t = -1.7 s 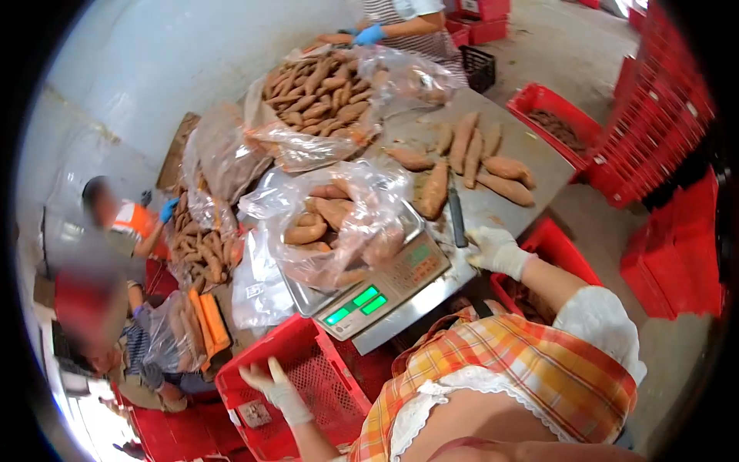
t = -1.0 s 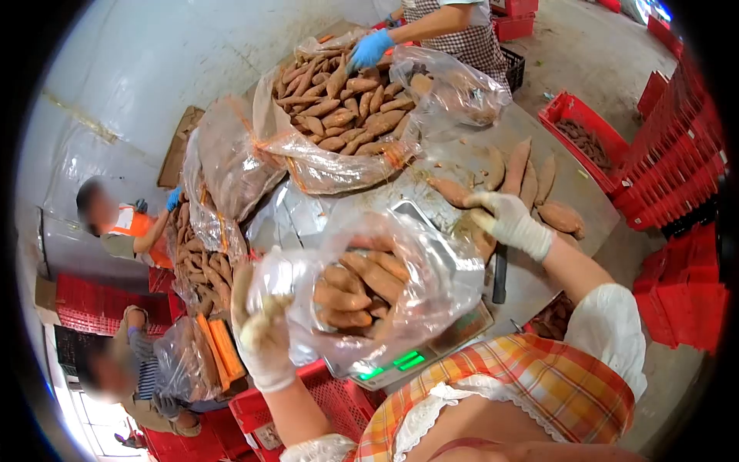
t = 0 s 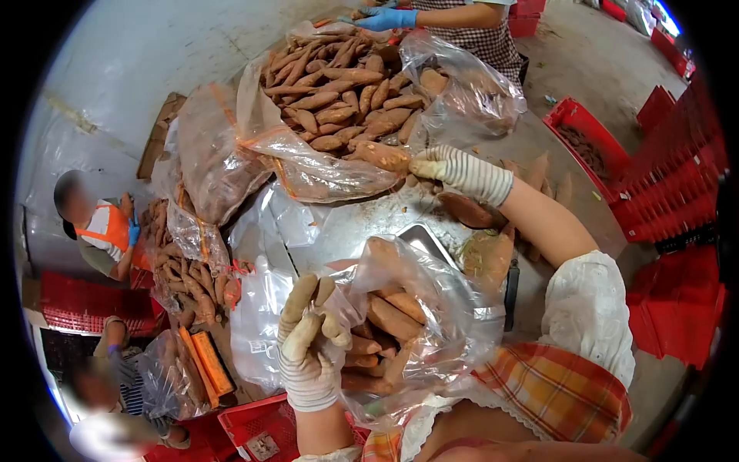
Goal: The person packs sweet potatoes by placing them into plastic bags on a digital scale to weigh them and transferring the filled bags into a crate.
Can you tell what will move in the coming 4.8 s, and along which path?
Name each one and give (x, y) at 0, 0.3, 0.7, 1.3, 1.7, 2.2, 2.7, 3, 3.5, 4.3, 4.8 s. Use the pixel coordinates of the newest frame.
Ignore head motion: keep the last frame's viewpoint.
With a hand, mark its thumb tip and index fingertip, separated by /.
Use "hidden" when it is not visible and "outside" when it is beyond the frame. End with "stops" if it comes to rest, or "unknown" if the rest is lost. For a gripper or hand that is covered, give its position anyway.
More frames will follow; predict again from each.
clear plastic bag of sweet potatoes: (398, 329) (393, 330) (399, 328) (388, 316) (404, 309) (409, 316) stops
long tapered sweet potato: hidden hidden hidden hidden (349, 155) (388, 225) (379, 256) (396, 261) (411, 273) (409, 291) (408, 299)
left hand: (311, 318)/(305, 277) (341, 318)/(320, 281) (342, 317)/(342, 284) (326, 308)/(317, 270) (317, 303)/(329, 275) (312, 298)/(311, 273) (324, 314)/(321, 287) (333, 318)/(337, 298) (369, 330)/(355, 296) (377, 342)/(366, 309) (379, 342)/(371, 308)
right hand: (411, 169)/(411, 184) (481, 202)/(476, 218) (578, 137)/(564, 140) (319, 145)/(328, 132) (350, 143)/(357, 156) (452, 217)/(429, 228) (445, 277)/(415, 221) (452, 285)/(423, 227) (463, 281)/(439, 231) (453, 256)/(437, 241) (442, 270)/(429, 261)

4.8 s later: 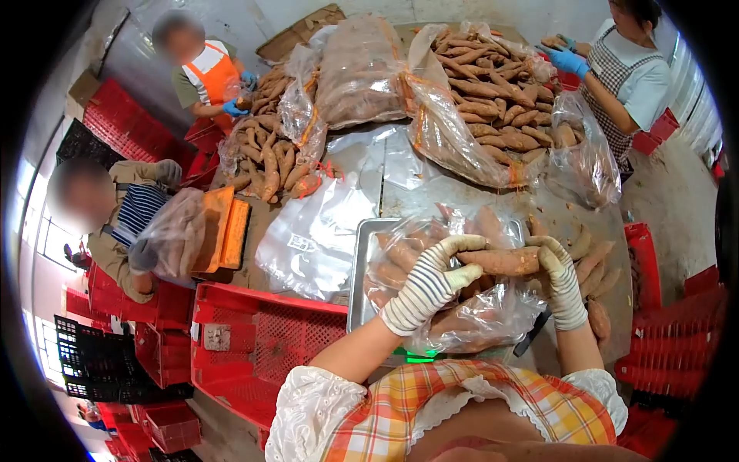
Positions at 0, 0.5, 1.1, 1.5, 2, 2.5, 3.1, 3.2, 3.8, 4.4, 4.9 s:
clear plastic bag of sweet potatoes: (450, 286) (450, 286) (434, 285) (439, 290) (463, 298) (462, 299) (450, 298) (451, 291) (454, 296) stops
long tapered sweet potato: (500, 261) (506, 261) (474, 300) (443, 321) (450, 319) stops
thick sweet potato with a cut end: hidden hidden (558, 289) (558, 289) (544, 292) (579, 285) (577, 261) (560, 255) (376, 258) (469, 264) (513, 284)
left hand: (481, 271)/(483, 245) (478, 268)/(476, 230) (391, 320)/(377, 217) (415, 286)/(398, 223) (471, 280)/(457, 216) (471, 282)/(468, 225) (437, 277)/(461, 257) (430, 272)/(451, 248) (358, 282)/(360, 254) (351, 237)/(349, 196) (456, 265)/(449, 252)
right hand: (544, 248)/(530, 242) (554, 250)/(538, 242) (505, 310)/(507, 279) (492, 331)/(494, 310) (541, 311)/(543, 280) (565, 303)/(574, 266) (577, 278)/(577, 233) (551, 287)/(558, 230) (393, 283)/(382, 224) (468, 293)/(488, 225) (513, 314)/(532, 285)

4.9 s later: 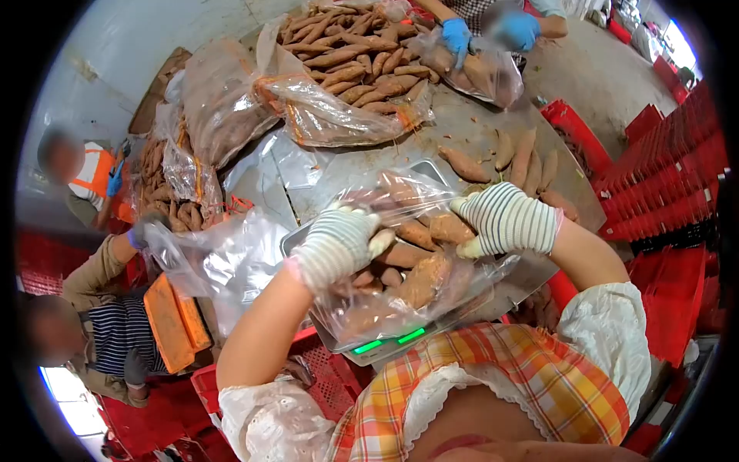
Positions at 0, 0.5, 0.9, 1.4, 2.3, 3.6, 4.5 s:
clear plastic bag of sweet potatoes: (404, 263) (399, 277) (398, 286) (389, 287) (379, 278) (352, 283) (368, 266)
thick sweet potato with a cut end: (450, 225) (384, 191) (384, 216) (399, 222) (379, 239) hidden hidden
smooth reddish sweet potato: hidden hidden hidden hidden (310, 246) (360, 267) (360, 267)
left hand: (384, 237)/(372, 228) (382, 245)/(377, 231) (389, 245)/(392, 225) (363, 246)/(367, 220) (291, 269)/(300, 234) (167, 301)/(183, 236) (165, 382)/(179, 314)
right hand: (468, 253)/(472, 215) (395, 220)/(373, 164) (395, 244)/(379, 191) (406, 252)/(394, 202) (400, 257)/(371, 212) (292, 261)/(300, 275) (488, 209)/(457, 173)

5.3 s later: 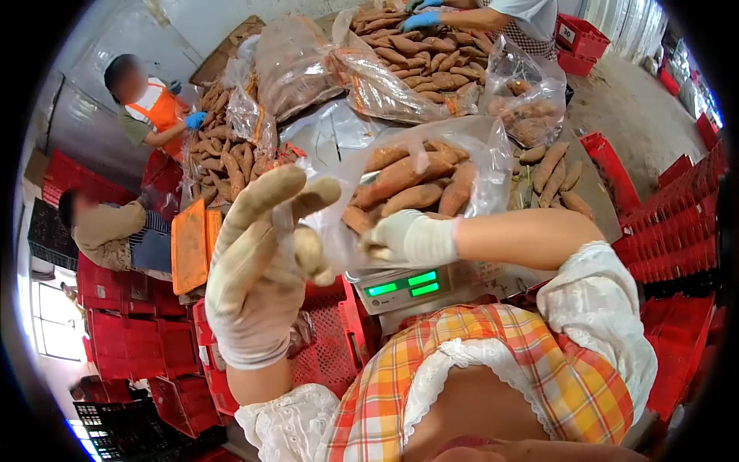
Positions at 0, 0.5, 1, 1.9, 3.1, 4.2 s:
clear plastic bag of sweet potatoes: (410, 194) (413, 190) (424, 181) (424, 182) (406, 194) (415, 168)
left hand: (246, 237)/(290, 172) (277, 220)/(305, 154) (331, 213)/(362, 160) (303, 158)/(330, 97) (246, 140)/(276, 93) (328, 162)/(347, 111)
right hand: (374, 259)/(377, 254) (469, 232)/(455, 223) (419, 220)/(407, 216) (353, 206)/(352, 197) (353, 216)/(326, 206) (435, 187)/(426, 159)

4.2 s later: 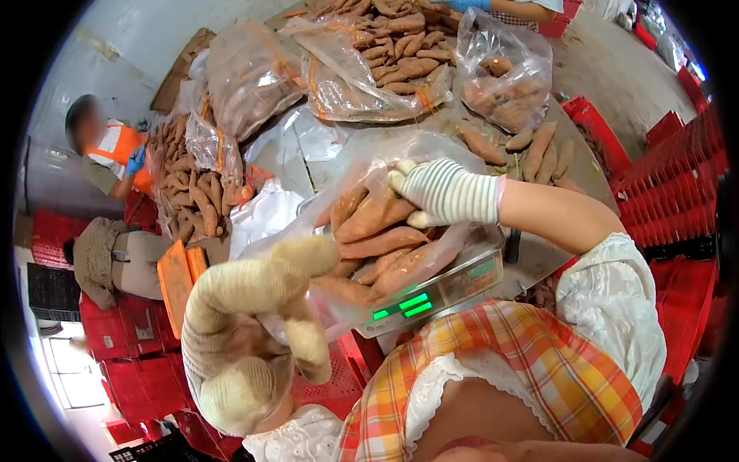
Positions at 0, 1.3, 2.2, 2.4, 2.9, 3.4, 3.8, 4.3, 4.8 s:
clear plastic bag of sweet potatoes: (381, 237) (374, 303) (441, 222) (433, 201) (410, 202) (397, 217) (407, 224) (379, 235) (379, 235)
plump sweet potato with scuffed skin: hidden hidden hidden hidden hidden hidden (430, 63) (456, 86) (465, 116)
left hand: (251, 366)/(260, 242) (263, 352)/(192, 282) (332, 240)/(270, 167) (351, 178)/(277, 130) (379, 151)/(334, 118) (373, 157)/(342, 136) (388, 151)/(368, 129) (425, 127)/(414, 123) (457, 159)/(419, 127)
right hand: (414, 214)/(399, 182) (455, 183)/(433, 151) (592, 124)/(589, 115) (543, 130)/(538, 122) (420, 76)/(417, 70) (413, 69)/(410, 60) (429, 69)/(438, 58) (489, 76)/(461, 63) (496, 119)/(460, 78)

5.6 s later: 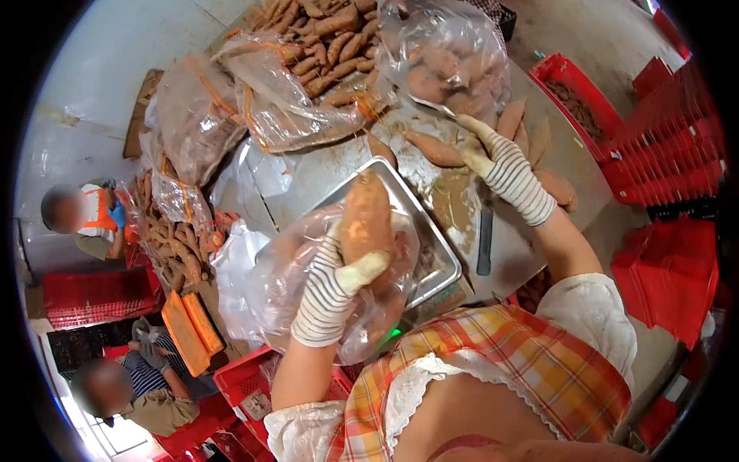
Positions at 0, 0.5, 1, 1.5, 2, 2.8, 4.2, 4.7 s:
clear plastic bag of sweet potatoes: (329, 289) (329, 289) (329, 289) (329, 289) (329, 289) (334, 288) (310, 366) (332, 336)
plump sweet potato with scuffed skin: (366, 222) (332, 268) (349, 287) (378, 271) (388, 257) (303, 321) (299, 382) (329, 370)
dark-handled knife: (485, 234) (490, 240) (446, 237) (418, 256) (425, 234) (500, 220) (500, 220) hidden
left hand: (382, 259)/(378, 215) (362, 283)/(355, 236) (390, 314)/(357, 247) (402, 294)/(368, 241) (404, 287)/(363, 236) (310, 338)/(288, 289) (245, 408)/(183, 393) (252, 436)/(207, 374)
right hand: (465, 153)/(461, 117) (485, 220)/(488, 186) (447, 229)/(439, 217) (422, 279)/(425, 249) (429, 245)/(435, 227) (390, 279)/(386, 187) (345, 363)/(328, 339) (432, 304)/(422, 286)

